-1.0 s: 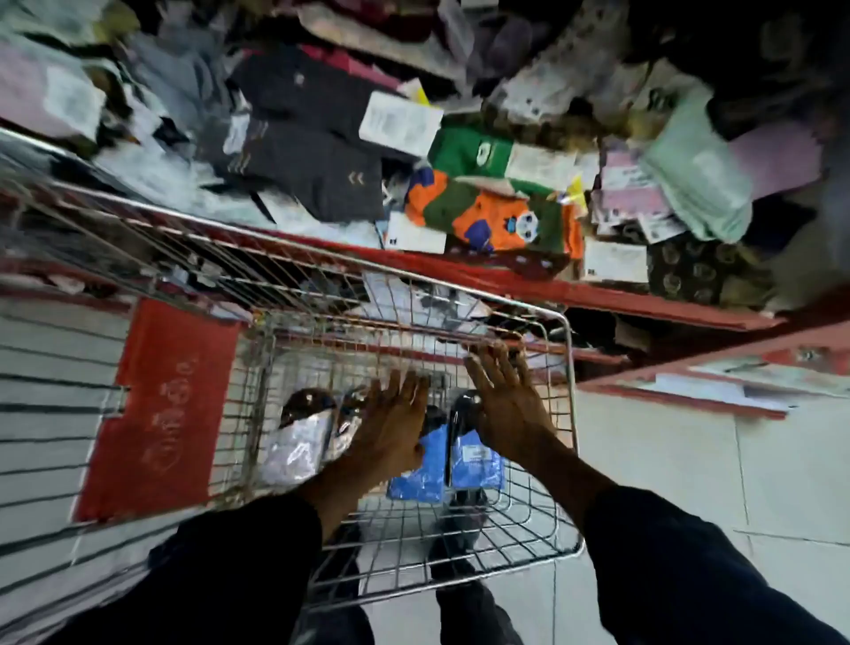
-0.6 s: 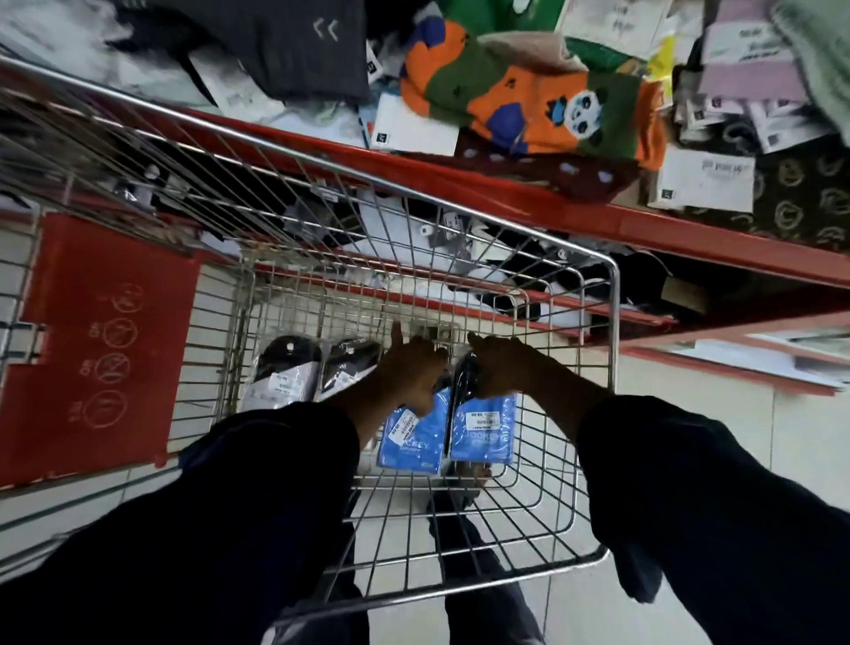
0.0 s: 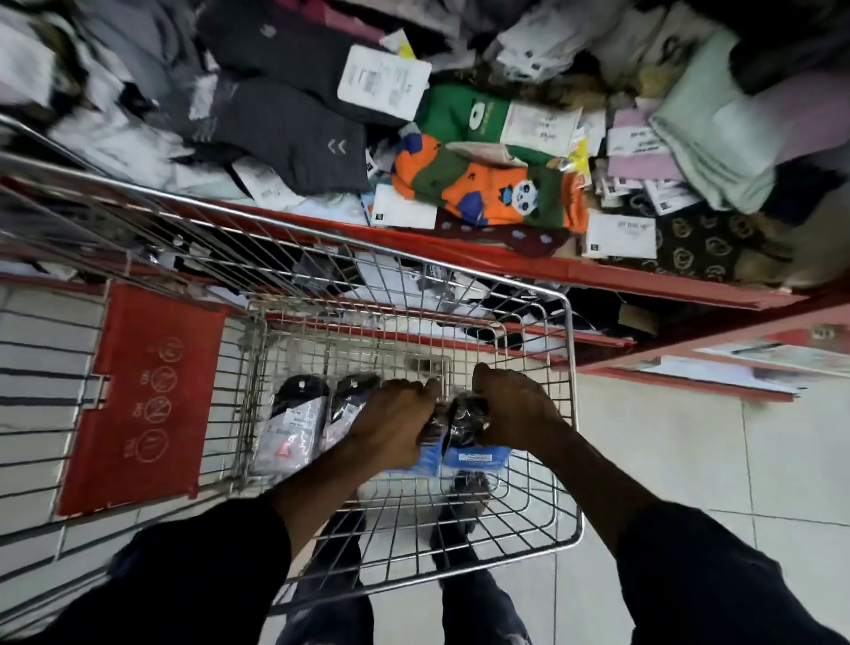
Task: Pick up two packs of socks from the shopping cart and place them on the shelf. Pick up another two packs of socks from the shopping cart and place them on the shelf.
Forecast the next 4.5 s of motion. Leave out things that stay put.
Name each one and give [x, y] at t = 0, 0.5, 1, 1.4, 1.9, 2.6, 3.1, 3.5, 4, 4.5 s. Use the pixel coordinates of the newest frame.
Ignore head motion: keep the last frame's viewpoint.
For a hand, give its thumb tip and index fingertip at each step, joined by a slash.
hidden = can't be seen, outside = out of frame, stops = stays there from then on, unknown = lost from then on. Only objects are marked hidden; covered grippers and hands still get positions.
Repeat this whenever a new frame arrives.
blue and black sock pack: [422, 443] [293, 218] hidden hidden hidden hidden hidden hidden hidden hidden
blue and black sock pack: [475, 434] [497, 212] hidden hidden hidden outside stops
grey and black Reebok sock pack: [291, 426] [291, 426] [291, 426] [291, 426] [291, 426] [291, 426] [291, 426] [291, 426] [280, 445] [256, 415]
grey and black Reebok sock pack: [348, 414] [348, 414] [348, 414] [348, 414] [348, 414] [348, 414] [348, 414] [348, 414] [346, 440] [312, 402]
left hand: [404, 438]/[424, 391] [247, 250]/[292, 56] unknown
right hand: [464, 438]/[481, 390] [490, 239]/[504, 99] unknown

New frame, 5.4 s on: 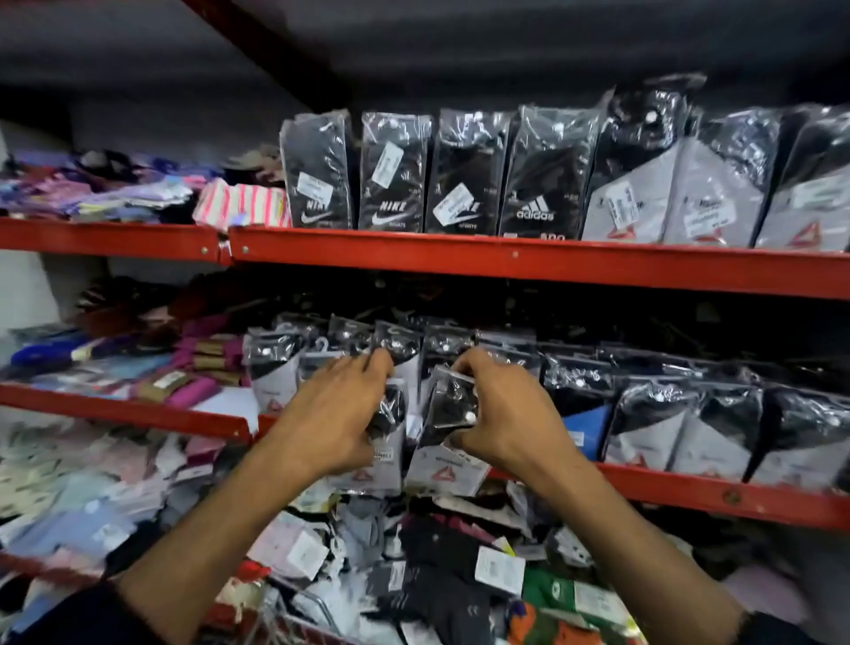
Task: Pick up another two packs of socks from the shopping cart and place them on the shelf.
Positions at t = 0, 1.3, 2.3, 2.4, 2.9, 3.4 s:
grey and black Reebok sock pack: [373, 439] [383, 388] stops
grey and black Reebok sock pack: [449, 436] [439, 394] stops
left hand: [362, 433]/[385, 375] [385, 380]/[402, 340] [405, 394]/[419, 329] [420, 395]/[427, 334] [422, 401]/[425, 343] [421, 403]/[425, 345]
right hand: [451, 436]/[457, 371] [431, 396]/[438, 341] [432, 381]/[459, 328] [448, 383]/[481, 333] [491, 375]/[532, 330] [493, 390]/[531, 347]

